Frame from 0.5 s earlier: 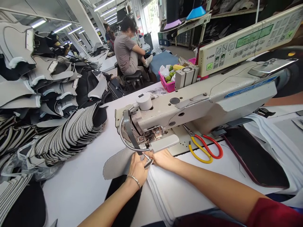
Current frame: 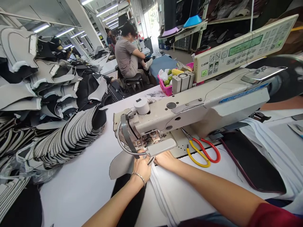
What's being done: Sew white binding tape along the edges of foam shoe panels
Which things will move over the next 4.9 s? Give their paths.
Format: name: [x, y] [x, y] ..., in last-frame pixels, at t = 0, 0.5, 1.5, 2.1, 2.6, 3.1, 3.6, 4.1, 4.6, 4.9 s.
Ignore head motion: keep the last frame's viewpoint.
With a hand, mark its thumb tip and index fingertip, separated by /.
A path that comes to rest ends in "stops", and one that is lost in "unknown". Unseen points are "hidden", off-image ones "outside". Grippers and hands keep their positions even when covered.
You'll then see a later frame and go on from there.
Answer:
red and yellow scissors: [199, 149] [199, 149] [195, 146] [174, 162] [176, 165] [190, 155] [198, 149] stops
white binding tape: [160, 190] [163, 189] [151, 192] [152, 196] [158, 197] [184, 145] stops
stitched black and grey shoe panel: [125, 178] [128, 177] [121, 175] [118, 178] [125, 178] [125, 178] [123, 177] [119, 171] [121, 171] [121, 169]
left hand: [148, 161]/[151, 156] [148, 160]/[151, 154] [149, 165]/[151, 167] [145, 164]/[146, 166] [160, 178]/[164, 179] [169, 165]/[170, 158] [148, 165]/[152, 160] [145, 161]/[146, 159] [148, 172]/[155, 165] [148, 168]/[154, 164]
right hand: [151, 155]/[150, 154] [153, 155]/[150, 151] [203, 152]/[195, 144] [173, 167]/[169, 165] [172, 166]/[170, 167] [196, 164]/[184, 152] [151, 155]/[149, 157] [148, 161]/[149, 161] [158, 161]/[151, 162] [158, 159]/[151, 161]

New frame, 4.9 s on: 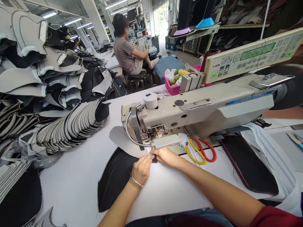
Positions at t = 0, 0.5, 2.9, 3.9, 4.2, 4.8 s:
stitched black and grey shoe panel: [122, 161] [119, 135] outside hidden hidden hidden
black foam shoe panel: [21, 197] [21, 197] [21, 197] [95, 204] [123, 207] [123, 214]
grey fabric shoe piece: hidden hidden outside outside outside [120, 168]
left hand: [149, 161]/[155, 158] [139, 145]/[143, 148] outside outside outside [130, 179]/[135, 176]

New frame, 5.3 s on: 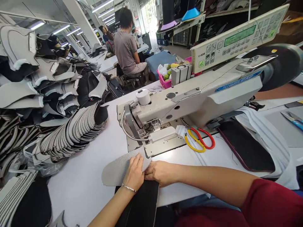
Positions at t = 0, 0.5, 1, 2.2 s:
black foam shoe panel: [142, 201] [142, 195] [143, 188] [134, 179]
grey fabric shoe piece: [122, 169] [123, 162] [126, 159] [121, 146]
left hand: [139, 169]/[143, 157] [141, 162]/[145, 152] [145, 156]/[148, 147] [144, 149]/[149, 147]
right hand: [151, 186]/[143, 181] [154, 174]/[153, 172] [157, 167]/[156, 166] [150, 167]/[144, 162]

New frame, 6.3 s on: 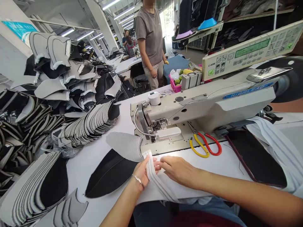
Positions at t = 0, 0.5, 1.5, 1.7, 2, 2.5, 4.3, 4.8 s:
red and yellow scissors: [203, 142] [203, 142] [203, 142] [203, 142] [203, 142] [203, 142] [200, 142] [193, 159]
white binding tape: [155, 178] [163, 170] [160, 172] [160, 172] [159, 172] [166, 171] [153, 174] [155, 179]
black foam shoe panel: [110, 175] [106, 173] [126, 173] [127, 175] [126, 174] [135, 171] [126, 169] [125, 174]
grey fabric shoe piece: [125, 146] [123, 143] [126, 146] [126, 147] [126, 147] [132, 145] [135, 139] [133, 140]
left hand: [150, 156]/[157, 160] [138, 173]/[140, 151] [146, 156]/[150, 149] [145, 158]/[151, 150] [146, 156]/[152, 154] [154, 151]/[158, 151] [154, 152]/[155, 154] [151, 152]/[153, 153]
right hand: [164, 173]/[163, 173] [155, 149]/[155, 150] [155, 150]/[152, 146] [157, 147]/[154, 146] [153, 148]/[149, 145] [157, 146]/[158, 146] [206, 145]/[200, 136] [189, 165]/[185, 162]

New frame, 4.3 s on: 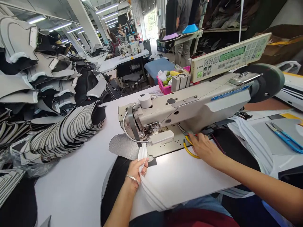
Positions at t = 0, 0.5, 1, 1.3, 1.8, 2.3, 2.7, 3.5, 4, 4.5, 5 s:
red and yellow scissors: [189, 142] [186, 161] [162, 155] [175, 157] [186, 146] [191, 143] stops
white binding tape: [145, 182] [148, 186] [148, 188] [161, 185] [180, 139] stops
black foam shoe panel: [115, 183] [115, 189] [114, 191] [120, 188] [120, 188] [119, 187] [112, 186] [113, 182] [113, 162] [112, 136] [112, 139]
grey fabric shoe piece: [124, 146] [123, 147] [123, 147] [123, 149] [123, 149] [125, 148] [123, 145] [125, 144] [119, 129] hidden hidden
left hand: [146, 158]/[147, 160] [143, 158]/[145, 159] [141, 157]/[142, 159] [159, 166]/[161, 166] [163, 158]/[164, 152] [146, 160]/[150, 156] [141, 156]/[141, 154] [149, 164]/[153, 159] [145, 152]/[148, 149] [136, 145]/[141, 146] [139, 146]/[143, 147]
right hand: [195, 145]/[189, 137] [183, 169]/[179, 166] [159, 162]/[153, 163] [169, 158]/[165, 157] [190, 151]/[181, 142] [149, 148]/[145, 148] [150, 155]/[149, 156] [152, 155]/[151, 158] [154, 151]/[149, 150] [153, 152]/[150, 151] [153, 151]/[148, 149]

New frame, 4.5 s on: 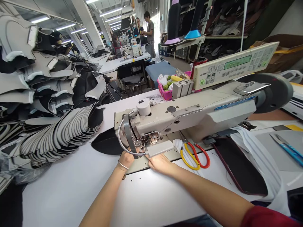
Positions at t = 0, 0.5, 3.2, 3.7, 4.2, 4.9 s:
black foam shoe panel: [12, 209] [12, 209] outside [74, 218] [118, 197] [116, 221]
grey fabric shoe piece: hidden hidden hidden hidden outside [116, 177]
right hand: [150, 160]/[148, 159] [151, 160]/[145, 157] outside [110, 219]/[113, 217] [132, 226]/[116, 216] [137, 210]/[126, 197]

